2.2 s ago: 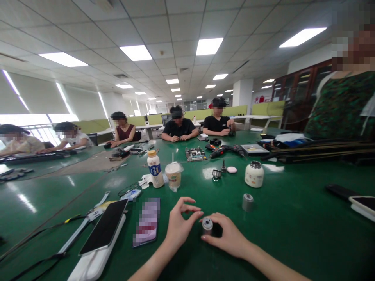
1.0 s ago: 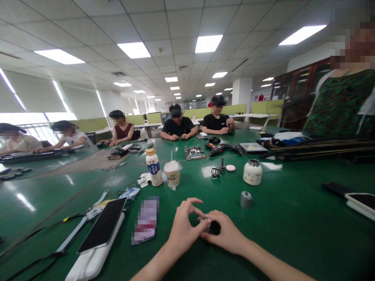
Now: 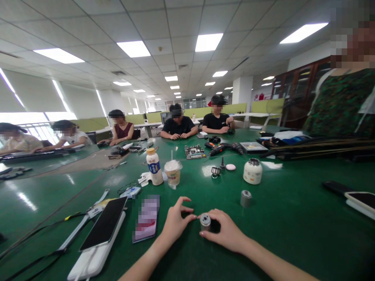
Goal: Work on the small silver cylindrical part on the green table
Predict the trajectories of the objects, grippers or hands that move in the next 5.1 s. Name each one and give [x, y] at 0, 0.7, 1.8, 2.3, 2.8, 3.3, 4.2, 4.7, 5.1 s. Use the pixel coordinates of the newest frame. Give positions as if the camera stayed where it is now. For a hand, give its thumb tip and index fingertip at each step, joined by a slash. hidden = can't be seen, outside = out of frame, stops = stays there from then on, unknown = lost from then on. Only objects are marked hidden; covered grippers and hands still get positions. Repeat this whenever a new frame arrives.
left hand: [194, 216]/[192, 204] [206, 216]/[203, 209] [202, 213]/[195, 192] [192, 215]/[186, 195] [207, 218]/[200, 199] [204, 220]/[202, 199] [189, 212]/[187, 195] [202, 212]/[196, 198] [206, 219]/[205, 205]

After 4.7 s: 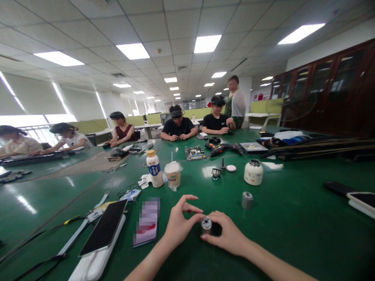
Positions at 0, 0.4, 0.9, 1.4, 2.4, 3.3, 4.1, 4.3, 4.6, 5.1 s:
left hand: [203, 214]/[197, 200] [207, 221]/[206, 206] [207, 221]/[203, 203] [192, 209]/[187, 196] [208, 218]/[203, 203] [213, 232]/[201, 208] [213, 233]/[202, 212] stops
right hand: [202, 237]/[204, 229] [202, 237]/[205, 229] [203, 237]/[202, 228] [203, 237]/[202, 228] [203, 237]/[204, 229] [216, 228]/[207, 212] [206, 219]/[205, 214] [206, 218]/[207, 210] [206, 218]/[206, 210] [213, 206]/[214, 201]

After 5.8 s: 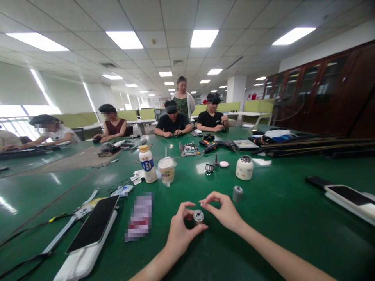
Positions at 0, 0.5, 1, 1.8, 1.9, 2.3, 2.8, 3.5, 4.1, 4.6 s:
right hand: [202, 203]/[205, 205] [198, 210]/[199, 214] [197, 212]/[199, 214] [206, 196]/[208, 197] [209, 199]/[210, 200] [208, 201]/[210, 202] [197, 212]/[199, 215] [198, 213]/[197, 209] [210, 196]/[213, 196] [208, 199]/[211, 200]

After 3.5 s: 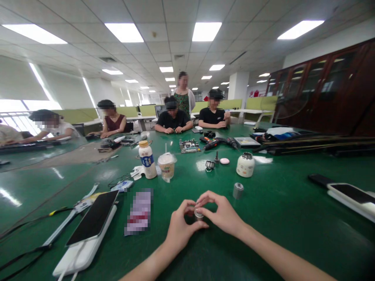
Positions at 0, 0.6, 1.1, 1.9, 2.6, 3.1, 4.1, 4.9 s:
right hand: [199, 208]/[197, 205] [211, 192]/[214, 192] [209, 195]/[211, 196] [199, 209]/[200, 204] [200, 208]/[197, 208] [200, 207]/[198, 210] [214, 195]/[213, 196] [214, 197]/[213, 198]

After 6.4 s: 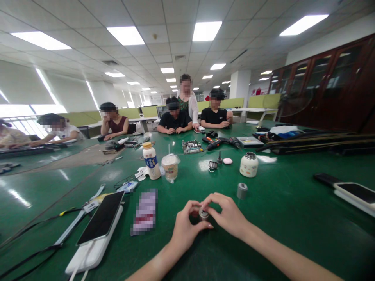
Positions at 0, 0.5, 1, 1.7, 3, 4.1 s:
right hand: [206, 207]/[202, 212] [203, 210]/[203, 207] [205, 210]/[201, 211] [216, 198]/[214, 200] [204, 210]/[204, 207] [214, 199]/[214, 199]

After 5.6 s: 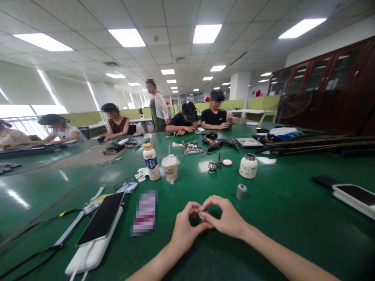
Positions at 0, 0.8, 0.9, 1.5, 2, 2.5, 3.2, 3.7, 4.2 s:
left hand: [212, 225]/[203, 211] [213, 226]/[203, 211] [213, 227]/[203, 211] [212, 226]/[203, 211] [212, 225]/[204, 208] [205, 212]/[206, 212] [195, 208]/[195, 209] [203, 208]/[205, 209] [204, 214]/[208, 209]
right hand: [204, 212]/[202, 212] [215, 202]/[215, 202] [214, 201]/[215, 203] [205, 210]/[203, 214] [210, 207]/[208, 204] [202, 225]/[203, 216] [200, 226]/[204, 216] stops

